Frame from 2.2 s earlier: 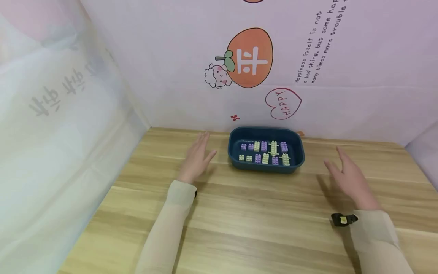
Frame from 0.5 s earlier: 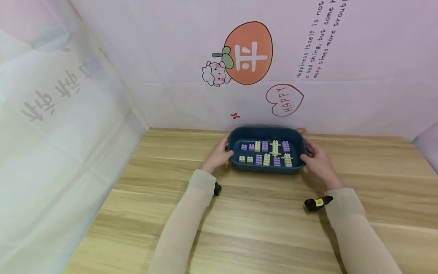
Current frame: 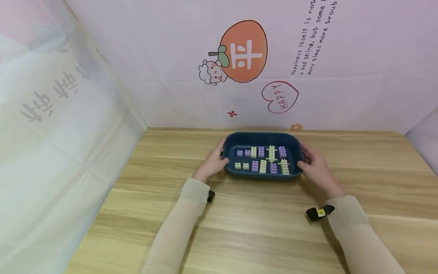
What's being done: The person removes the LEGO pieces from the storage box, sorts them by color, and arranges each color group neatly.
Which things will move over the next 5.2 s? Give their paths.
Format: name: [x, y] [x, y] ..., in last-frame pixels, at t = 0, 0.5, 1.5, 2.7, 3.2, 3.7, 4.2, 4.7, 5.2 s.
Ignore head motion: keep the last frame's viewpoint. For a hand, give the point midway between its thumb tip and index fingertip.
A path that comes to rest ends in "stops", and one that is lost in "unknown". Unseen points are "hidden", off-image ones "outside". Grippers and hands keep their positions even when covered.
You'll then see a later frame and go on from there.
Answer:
small square pale yellow brick: [237, 165] [237, 165] [237, 165] [237, 165] [226, 163] [227, 157] [227, 149] [225, 160] [225, 178]
right hand: [304, 151] [302, 150] [255, 151] [241, 162] [240, 163] [240, 156] [239, 149] [239, 159] [238, 178]

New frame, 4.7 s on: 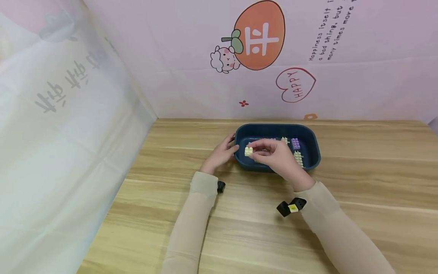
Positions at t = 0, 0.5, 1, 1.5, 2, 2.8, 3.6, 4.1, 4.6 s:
small square pale yellow brick: [248, 151] [247, 169] [240, 186] [237, 192] stops
right hand: [253, 151] [253, 170] [246, 186] [243, 192] [242, 194] [241, 194] [248, 183] [259, 160] [263, 150]

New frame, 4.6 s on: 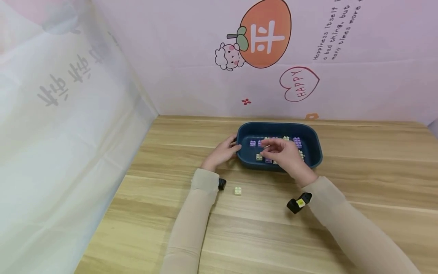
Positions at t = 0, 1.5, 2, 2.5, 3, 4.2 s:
small square pale yellow brick: [259, 157] [259, 156] [258, 155] [259, 151] [261, 146] [260, 170]
right hand: [265, 148] [262, 154] [262, 154] [263, 150] [264, 145] [263, 171]

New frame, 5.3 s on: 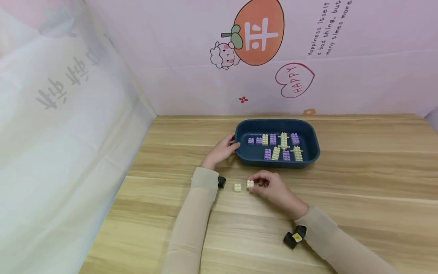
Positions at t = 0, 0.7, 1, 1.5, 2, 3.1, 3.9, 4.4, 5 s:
right hand: [254, 184] [251, 188] [251, 189] [251, 187] [258, 174] [273, 135] [272, 128] [271, 131] [271, 134]

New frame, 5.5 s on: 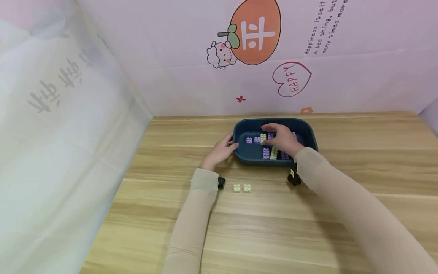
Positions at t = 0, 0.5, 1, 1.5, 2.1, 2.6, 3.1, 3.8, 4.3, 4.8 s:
long pale yellow brick: [263, 139] [264, 138] [264, 134] [266, 129] [269, 131] [268, 136] [271, 143] [269, 157] [262, 176] [259, 186]
right hand: [267, 135] [266, 137] [267, 133] [268, 129] [270, 129] [270, 135] [273, 143] [271, 158] [264, 177] [261, 186]

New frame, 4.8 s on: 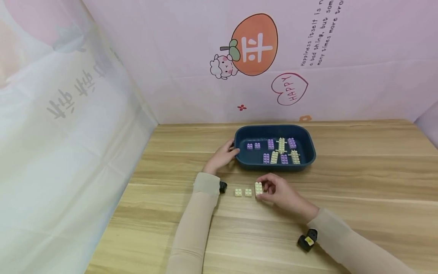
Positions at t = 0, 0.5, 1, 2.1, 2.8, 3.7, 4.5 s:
right hand: [261, 189] [261, 193] [261, 193] [271, 179] [280, 159] [283, 149] [282, 151]

